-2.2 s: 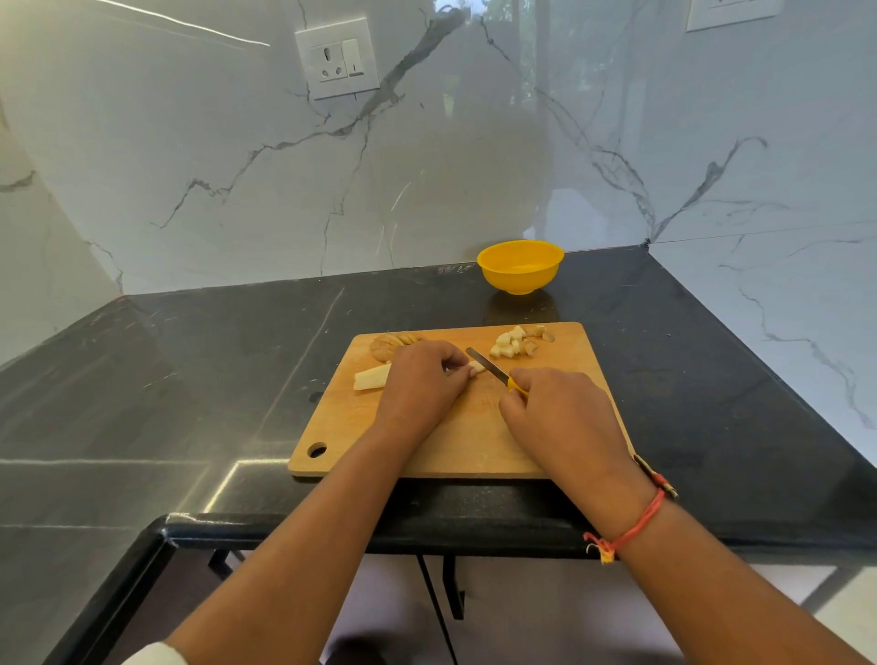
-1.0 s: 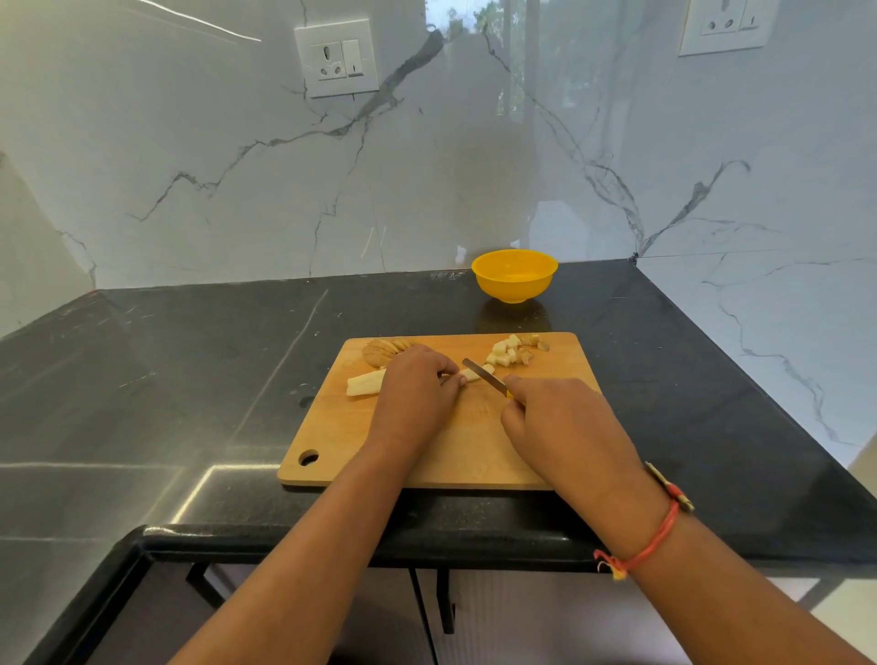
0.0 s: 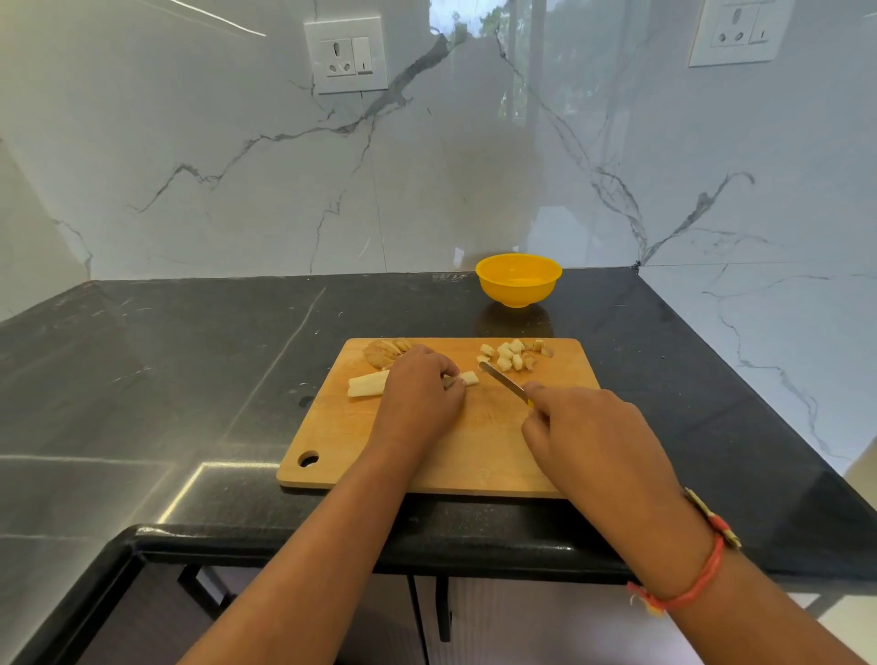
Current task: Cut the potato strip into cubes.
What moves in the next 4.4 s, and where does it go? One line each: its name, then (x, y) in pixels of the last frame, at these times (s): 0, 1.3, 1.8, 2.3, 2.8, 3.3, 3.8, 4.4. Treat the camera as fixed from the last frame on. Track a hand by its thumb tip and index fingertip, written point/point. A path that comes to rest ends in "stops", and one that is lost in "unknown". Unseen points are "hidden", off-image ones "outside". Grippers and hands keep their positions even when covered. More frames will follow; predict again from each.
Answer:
yellow-handled knife: (519, 392) (497, 392) (481, 387) (513, 394) (479, 389) (509, 408) (479, 395) (499, 408)
right hand: (526, 391)/(509, 369) (498, 386)/(487, 361) (484, 389)/(476, 392) (517, 394)/(501, 368) (477, 386)/(473, 394) (512, 406)/(494, 394) (478, 390)/(468, 378) (508, 408)/(487, 397)

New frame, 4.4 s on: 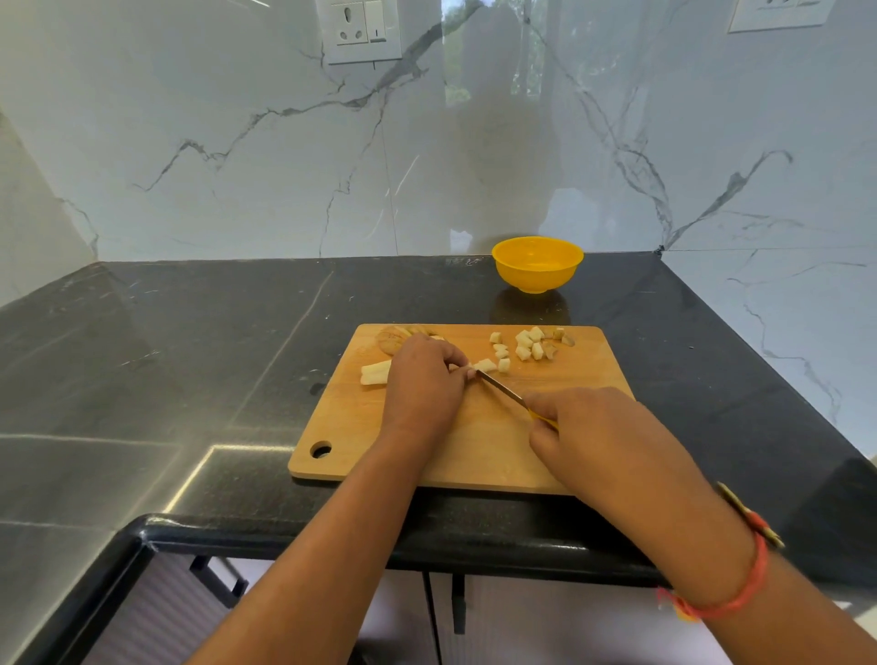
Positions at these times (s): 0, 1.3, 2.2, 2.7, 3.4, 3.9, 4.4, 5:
yellow-handled knife: (521, 400) (572, 372) (515, 383) (518, 383) (529, 377) (525, 378) (521, 386) (527, 397)
peeled potato strip: (481, 366) (525, 357) stops
peeled potato strip: (377, 378) (377, 378) (400, 371) (410, 371) (470, 379) (477, 375) (480, 373) (484, 369)
left hand: (469, 360)/(466, 354) (517, 358)/(498, 326) (393, 374)/(387, 369) (400, 373)/(407, 370) (476, 384)/(467, 369) (487, 373)/(479, 364) (486, 366)/(481, 363) (486, 365)/(481, 363)
right hand: (531, 401)/(508, 387) (572, 376)/(563, 341) (516, 385)/(510, 354) (519, 384)/(512, 359) (531, 378)/(524, 372) (531, 372)/(522, 372) (526, 379)/(517, 375) (545, 405)/(529, 392)

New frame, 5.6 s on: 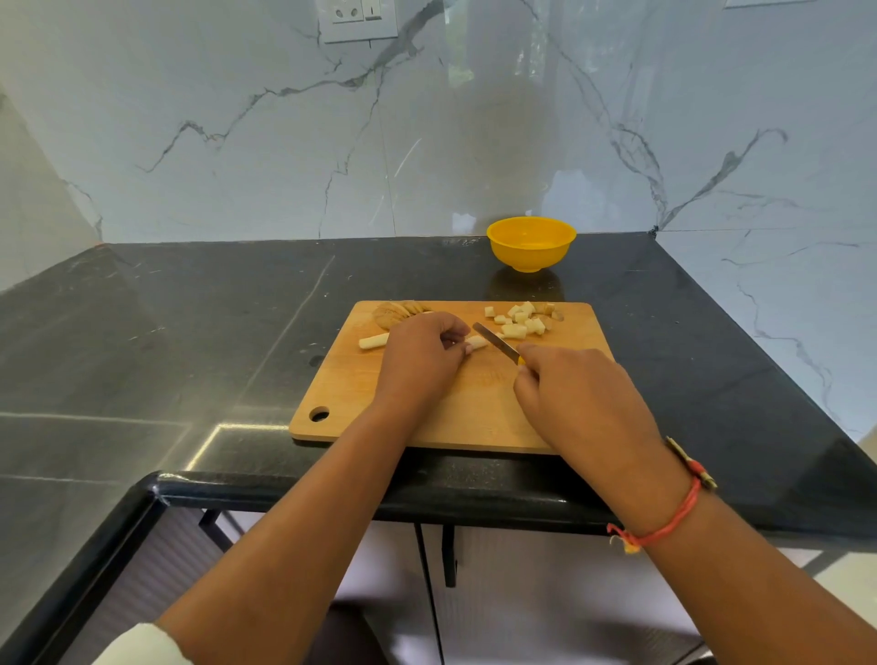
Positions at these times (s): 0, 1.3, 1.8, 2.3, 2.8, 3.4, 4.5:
yellow-handled knife: (514, 355) (508, 356) (492, 355) (519, 356) (490, 359) (505, 376) (512, 369)
right hand: (515, 351)/(507, 340) (511, 349)/(500, 319) (500, 354)/(483, 346) (535, 361)/(514, 325) (498, 354)/(480, 333) (528, 391)/(499, 338) (535, 373)/(506, 328)

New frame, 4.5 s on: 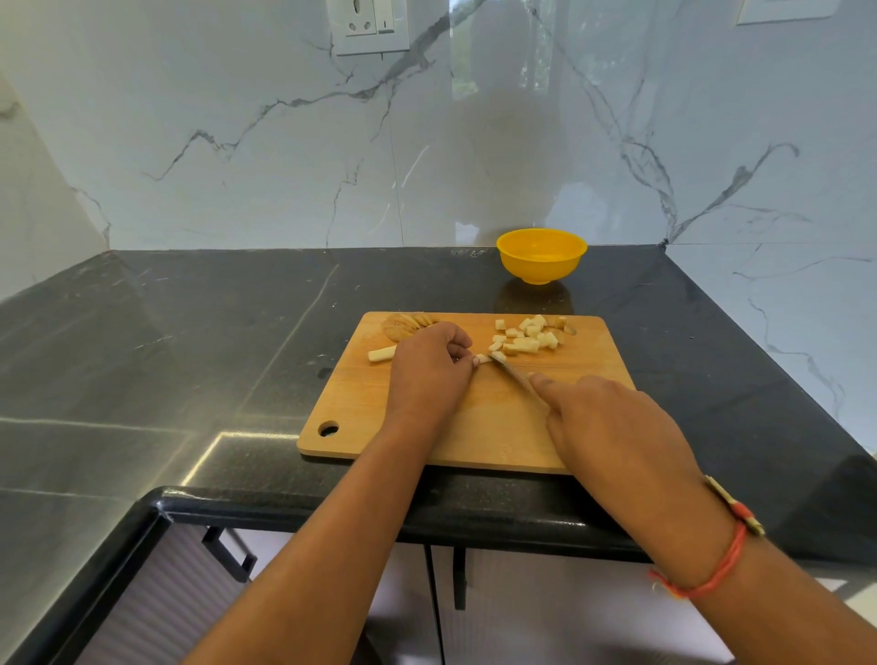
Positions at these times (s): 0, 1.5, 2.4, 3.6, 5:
yellow-handled knife: (526, 385) (540, 355) (523, 371) (527, 370) (530, 368)
peeled potato strip: (384, 354) (384, 354) (403, 352) (480, 364) (478, 363)
left hand: (474, 354)/(470, 340) (497, 353)/(484, 336) (397, 352)/(391, 350) (478, 356)/(472, 346) (476, 355)/(473, 344)
right hand: (551, 389)/(520, 342) (547, 363)/(539, 327) (528, 377)/(518, 342) (530, 369)/(521, 344) (556, 379)/(527, 335)

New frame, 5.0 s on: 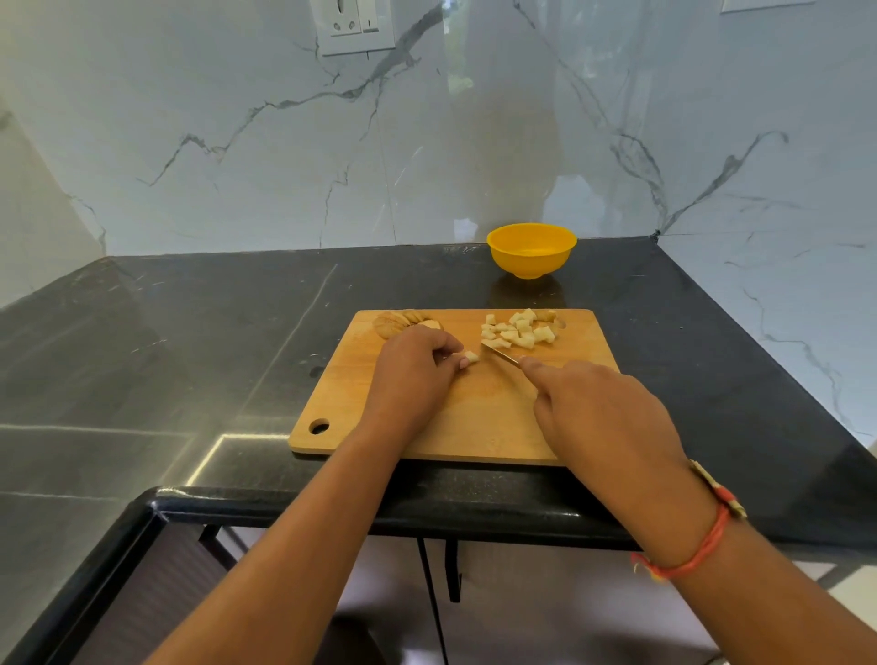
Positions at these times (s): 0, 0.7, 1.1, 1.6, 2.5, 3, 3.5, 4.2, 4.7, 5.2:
yellow-handled knife: (517, 362) (490, 364) (492, 368) (510, 369) (526, 370) (496, 369) (494, 376) (496, 376) (485, 371) (501, 373)
left hand: (465, 351)/(462, 340) (460, 352)/(456, 344) (461, 351)/(460, 348) (463, 350)/(459, 347) (457, 353)/(458, 352) (458, 349)/(457, 345) (459, 348)/(454, 351) (458, 350)/(456, 346) (456, 349)/(452, 351) (451, 349)/(444, 344)
right hand: (542, 372)/(513, 329) (502, 362)/(481, 335) (502, 370)/(478, 350) (541, 388)/(504, 338) (541, 365)/(516, 360) (502, 368)/(483, 352) (518, 382)/(488, 356) (499, 374)/(484, 350) (499, 374)/(476, 350) (510, 375)/(491, 342)

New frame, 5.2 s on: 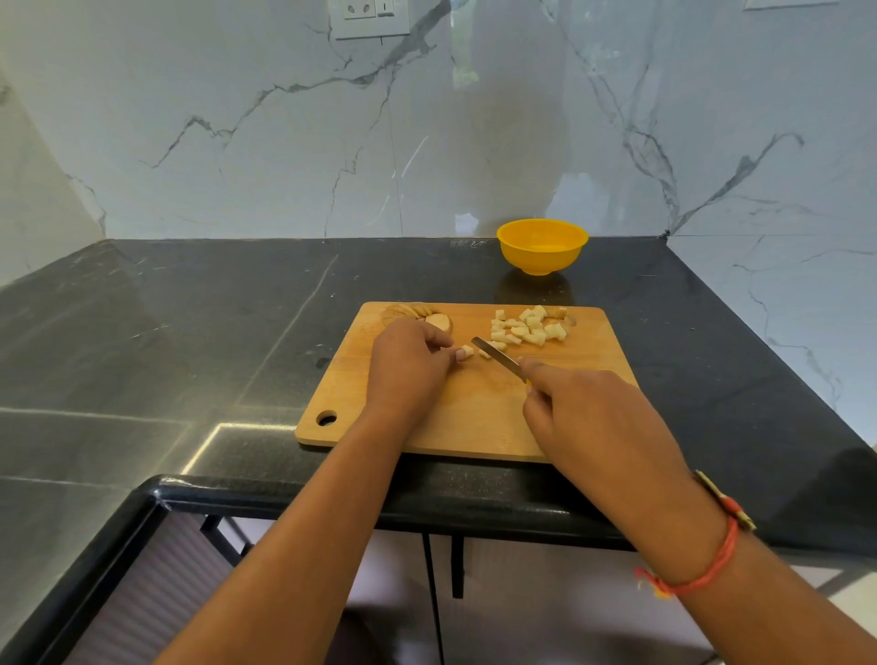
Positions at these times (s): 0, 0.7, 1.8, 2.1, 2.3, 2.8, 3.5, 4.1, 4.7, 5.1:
yellow-handled knife: (515, 369) (488, 362) (565, 368) (575, 340) (577, 339) (508, 351) (509, 350) (513, 351) (518, 347) (528, 344)
peeled potato strip: (463, 352) (461, 355) (488, 346) (510, 338) (519, 330) hidden hidden hidden hidden hidden
thin potato slice: hidden hidden hidden hidden hidden hidden hidden hidden (450, 313) (470, 352)
left hand: (462, 344)/(455, 338) (460, 347)/(457, 345) (501, 351)/(490, 322) (521, 340)/(505, 318) (531, 339)/(513, 317) (447, 335)/(424, 317) (404, 327)/(396, 309) (459, 326)/(434, 319) (444, 314)/(442, 322) (468, 351)/(466, 339)
right hand: (525, 371)/(506, 337) (497, 363)/(478, 345) (582, 373)/(558, 357) (582, 344)/(572, 318) (580, 342)/(575, 317) (515, 351)/(506, 330) (513, 350)/(512, 323) (514, 347)/(514, 322) (521, 344)/(517, 329) (533, 346)/(526, 328)

